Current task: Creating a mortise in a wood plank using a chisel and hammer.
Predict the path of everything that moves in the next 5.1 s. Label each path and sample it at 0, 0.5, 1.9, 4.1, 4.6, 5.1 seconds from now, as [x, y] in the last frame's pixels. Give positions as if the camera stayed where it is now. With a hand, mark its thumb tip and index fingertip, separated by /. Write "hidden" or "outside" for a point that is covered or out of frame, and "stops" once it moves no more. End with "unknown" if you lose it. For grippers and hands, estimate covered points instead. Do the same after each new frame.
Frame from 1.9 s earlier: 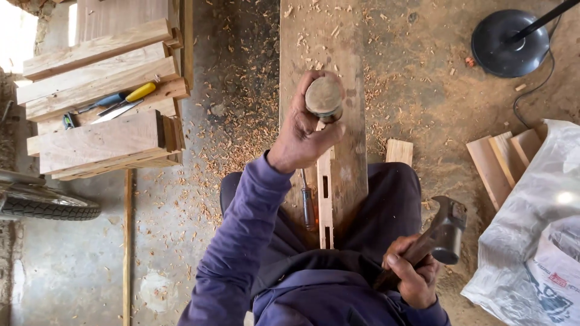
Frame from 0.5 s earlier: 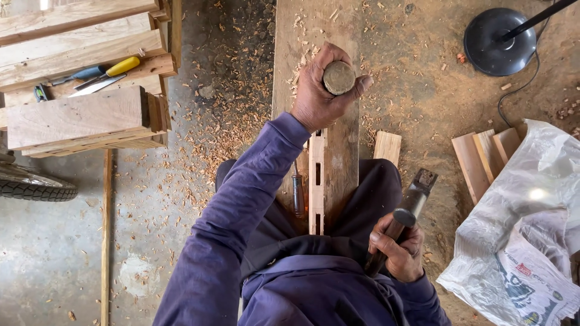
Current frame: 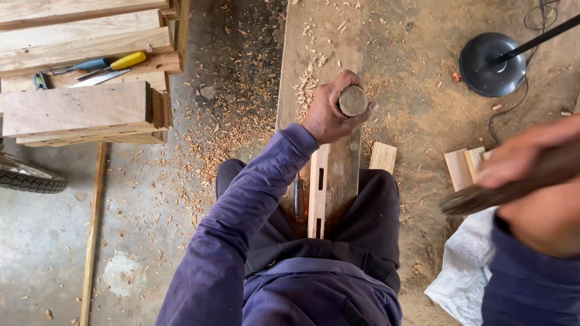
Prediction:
claw hammer: [526, 179] [407, 128] [402, 216] hidden hidden hidden
wide chisel with wooden handle: [350, 103] [346, 124] [332, 68] [310, 115] stops
narrow chisel with amber handle: [298, 195] [298, 195] hidden [258, 221] [252, 199] [291, 140]
left hand: [375, 108]/[362, 91] [364, 130]/[364, 105] [363, 90]/[371, 82] [282, 206]/[269, 194] [280, 186]/[269, 176] [304, 151]/[301, 132]
right hand: [575, 154]/[530, 163] [411, 144]/[402, 163] [415, 211]/[391, 220] unknown

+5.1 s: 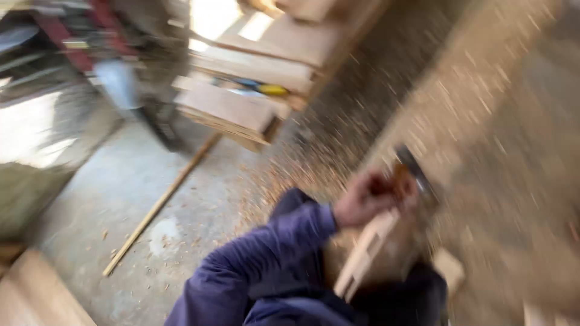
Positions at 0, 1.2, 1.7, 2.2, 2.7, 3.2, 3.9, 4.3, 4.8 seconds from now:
claw hammer: hidden [496, 301] [527, 223] [497, 194] [500, 274] outside [501, 205] [490, 205] [569, 259]
narrow chisel with amber handle: [399, 184] [440, 176] [440, 180] [432, 181] [434, 183] [452, 180] [452, 188] [452, 188] [444, 188]
left hand: [399, 199]/[404, 184] [467, 175]/[457, 173] [465, 186]/[457, 186] [452, 189]/[445, 186] [456, 190]/[453, 191] [483, 190]/[470, 191] [473, 200]/[467, 196] [470, 201]/[463, 199] [464, 200]/[456, 202]

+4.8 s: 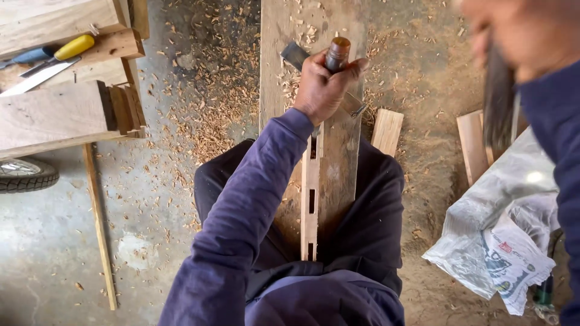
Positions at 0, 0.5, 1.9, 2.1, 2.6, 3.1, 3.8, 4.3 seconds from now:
claw hammer: [498, 91] [486, 76] [451, 243] [545, 255] [532, 264] [420, 204] [420, 229] [450, 217]
narrow chisel with amber handle: [335, 60] [330, 64] [331, 151] [335, 152] [335, 159] [334, 126] [339, 107] [378, 168]
left hand: [365, 65]/[357, 70] [357, 67]/[347, 76] [372, 158]/[347, 156] [373, 158]/[347, 158] [368, 166]/[349, 161] [365, 137]/[352, 131] [381, 110]/[360, 104] [390, 178]/[387, 157]
right hand: [446, 23]/[452, 27] [437, 21]/[439, 29] [445, 259]/[437, 239] [525, 301]/[495, 258] [403, 209]/[414, 203] [403, 221]/[406, 216] [415, 241]/[400, 237] [471, 231]/[436, 223]

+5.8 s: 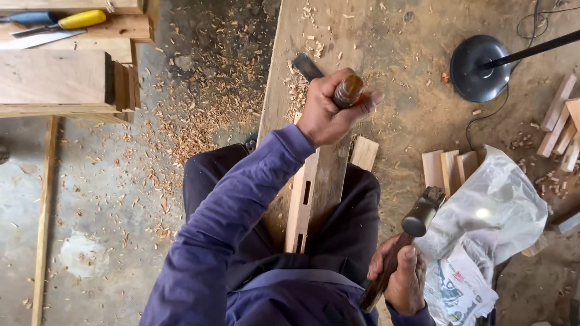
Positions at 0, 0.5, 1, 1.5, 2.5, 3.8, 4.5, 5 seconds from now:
claw hammer: [403, 240] [352, 208] [343, 182] stops
narrow chisel with amber handle: [345, 93] [285, 167] [337, 271] [334, 206] [323, 179] [309, 196] [332, 182] [323, 206]
left hand: [378, 100]/[354, 103] [307, 171]/[293, 138] [360, 300]/[345, 276] [341, 256]/[333, 197] [335, 208]/[340, 167] [321, 222]/[328, 174] [336, 260]/[347, 214] [350, 245]/[344, 196]
right hand: [413, 248]/[386, 250] [349, 211]/[346, 217] [355, 235]/[325, 238] [341, 198]/[330, 210] [323, 179]/[316, 184] [319, 174]/[306, 183] [320, 219]/[324, 190] [317, 221]/[313, 190]

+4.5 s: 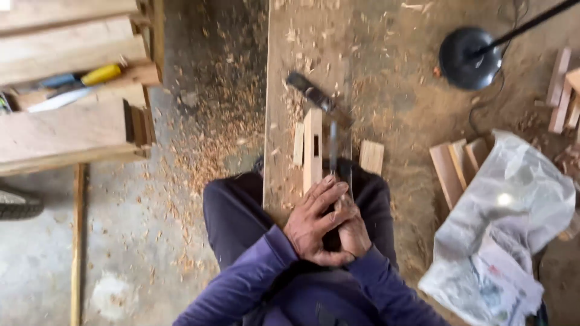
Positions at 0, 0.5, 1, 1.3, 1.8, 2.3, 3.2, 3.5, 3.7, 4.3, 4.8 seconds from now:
narrow chisel with amber handle: [333, 181] [327, 204] [317, 192] [322, 213] [318, 198] [315, 201] [321, 184] [328, 204] [315, 204] [317, 188] [316, 189]
left hand: [347, 253]/[350, 207] [355, 234]/[344, 191] [331, 250]/[333, 205] [345, 263]/[336, 204] [340, 237]/[336, 185] [332, 222]/[327, 176] [353, 194]/[336, 170] [356, 222]/[340, 183] [340, 223]/[328, 183] [329, 209]/[328, 182] [330, 218]/[329, 175]
right hand: [328, 219]/[327, 191] [324, 220]/[317, 192] [321, 223]/[315, 193] [324, 217]/[315, 198] [325, 193]/[305, 191] [318, 188]/[308, 192] [316, 180]/[306, 180] [338, 202]/[317, 187] [308, 220]/[307, 194] [321, 185]/[313, 189] [316, 180]/[306, 188]

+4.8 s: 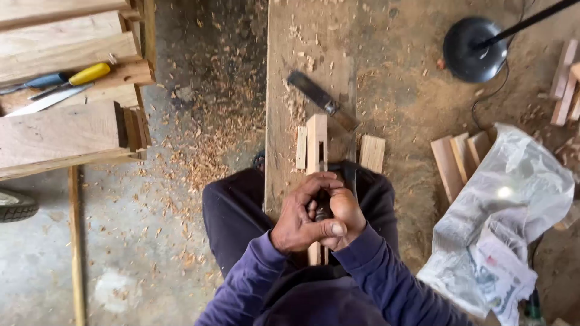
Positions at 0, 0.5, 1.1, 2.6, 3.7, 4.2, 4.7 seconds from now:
narrow chisel with amber handle: [323, 201] [320, 204] [326, 208] [327, 213] [389, 220] [345, 194] [349, 192]
wood plank with mortise slots: [316, 168] [316, 168] [316, 168] [316, 168] [313, 190] [306, 182] [306, 182]
left hand: [340, 237]/[338, 189] [337, 233]/[331, 194] [344, 281]/[342, 231] [359, 272]/[346, 219] [334, 253]/[301, 213] [354, 207]/[369, 175] [353, 192]/[357, 166]
right hand: [322, 190]/[312, 197] [319, 197]/[312, 205] [326, 228]/[325, 208] [328, 224]/[317, 202] [390, 233]/[383, 218] [358, 217]/[356, 201] [335, 213]/[337, 186]

